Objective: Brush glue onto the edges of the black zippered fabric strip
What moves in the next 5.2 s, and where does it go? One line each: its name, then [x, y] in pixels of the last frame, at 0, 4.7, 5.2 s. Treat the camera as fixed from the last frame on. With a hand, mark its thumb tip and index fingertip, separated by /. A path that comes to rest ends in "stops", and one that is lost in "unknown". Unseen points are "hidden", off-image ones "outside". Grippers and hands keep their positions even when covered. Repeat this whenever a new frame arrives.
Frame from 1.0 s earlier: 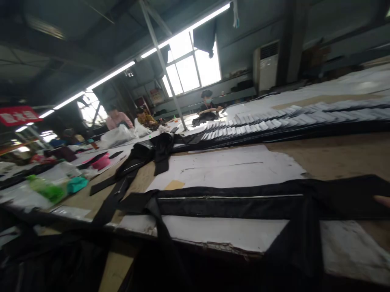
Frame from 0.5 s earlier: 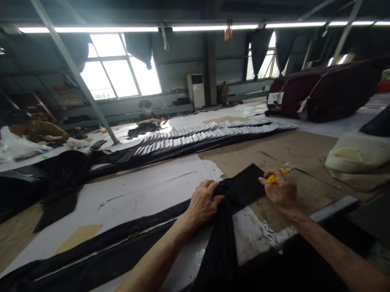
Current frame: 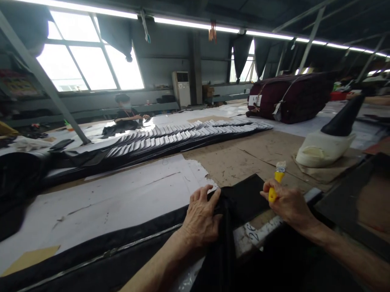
yellow-handled glue brush: [277, 182] [345, 139] [348, 142]
right hand: [265, 190]/[267, 191] [323, 137]/[327, 141] [330, 140]/[332, 145]

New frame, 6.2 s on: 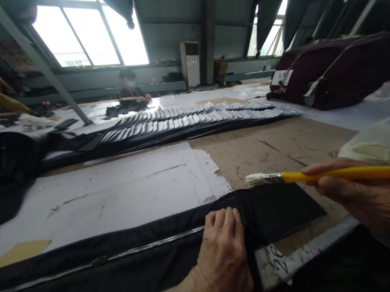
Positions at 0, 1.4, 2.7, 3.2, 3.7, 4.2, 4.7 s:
yellow-handled glue brush: [317, 175] [264, 203] [296, 193] [295, 208] [285, 231] [301, 233] [296, 232]
black zippered fabric strip: [146, 250] [138, 253] [164, 243] [169, 241] [178, 237] [176, 237] [174, 238]
left hand: [243, 253]/[239, 212] [251, 255]/[241, 216] [237, 239]/[240, 217] [237, 240]/[239, 217] [233, 237]/[240, 217] [234, 238]/[240, 217] [238, 238]/[241, 217]
right hand: [310, 179]/[305, 169] [250, 212]/[246, 208] [275, 197]/[269, 194] [279, 212]/[273, 208] [279, 238]/[268, 231] [289, 230]/[278, 226] [279, 230]/[270, 226]

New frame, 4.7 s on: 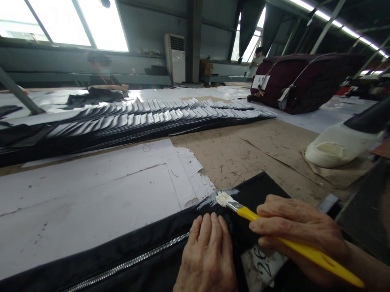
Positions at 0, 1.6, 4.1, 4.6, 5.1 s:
yellow-handled glue brush: [283, 235] [302, 194] hidden outside outside
black zippered fabric strip: [146, 256] [134, 262] [47, 290] outside outside
left hand: [223, 245]/[225, 220] [224, 246]/[224, 219] outside unknown
right hand: [266, 234]/[257, 230] [278, 193]/[274, 185] unknown

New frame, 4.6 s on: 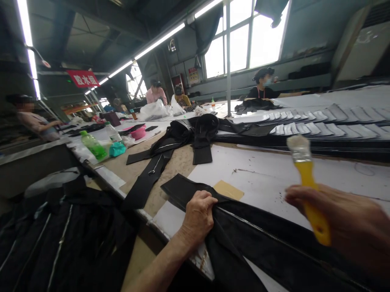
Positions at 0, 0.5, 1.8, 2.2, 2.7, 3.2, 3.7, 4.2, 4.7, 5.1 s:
yellow-handled glue brush: [308, 185] [219, 179] [230, 172] [240, 171] [237, 175] [244, 179] [238, 179] [207, 182] [210, 184] [208, 186]
black zippered fabric strip: [283, 243] [247, 226] [260, 231] [259, 230] [255, 228] [262, 232] [248, 226] [234, 222] [233, 223] [230, 224]
left hand: [210, 201]/[220, 202] [209, 205]/[218, 208] [210, 207]/[219, 209] [210, 208]/[221, 207] [210, 207]/[220, 203] [215, 208]/[222, 197] [210, 207]/[220, 203] [213, 209]/[219, 204] stops
right hand: [284, 201]/[276, 200] [216, 190]/[216, 190] [226, 185]/[226, 186] [228, 167]/[232, 173] [224, 174]/[225, 175] [231, 179]/[232, 177] [224, 177]/[226, 179] [200, 184]/[199, 184] [205, 185]/[202, 186] [204, 188]/[200, 189]

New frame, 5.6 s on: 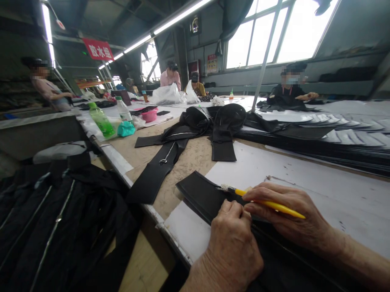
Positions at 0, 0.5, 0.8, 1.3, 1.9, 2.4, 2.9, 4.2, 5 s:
yellow-handled glue brush: [260, 201] [256, 204] [257, 192] [252, 197] [277, 196] [273, 189] [271, 176] [324, 235] [280, 216]
black zippered fabric strip: [280, 255] [280, 261] [286, 258] [289, 261] [296, 264] [301, 264] [300, 262] outside outside
left hand: [249, 233]/[254, 222] [252, 233]/[256, 215] [250, 234]/[253, 221] [248, 232]/[253, 223] [247, 233]/[254, 227] [245, 231]/[253, 225] [245, 234]/[253, 229] [248, 236]/[259, 234] [247, 235]/[259, 233]
right hand: [250, 202]/[244, 201] [243, 205]/[238, 204] [246, 196]/[242, 192] [244, 198]/[241, 198] [260, 198]/[260, 200] [258, 190]/[257, 194] [252, 182]/[254, 187] [299, 238]/[303, 244] [271, 222]/[275, 228]

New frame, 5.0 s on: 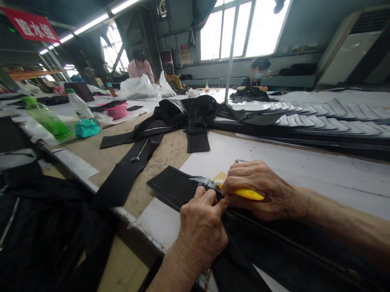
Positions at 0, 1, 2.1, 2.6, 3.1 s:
yellow-handled glue brush: [236, 191] [237, 189] hidden hidden outside
black zippered fabric strip: [286, 242] [278, 237] [277, 238] [294, 246] [304, 252]

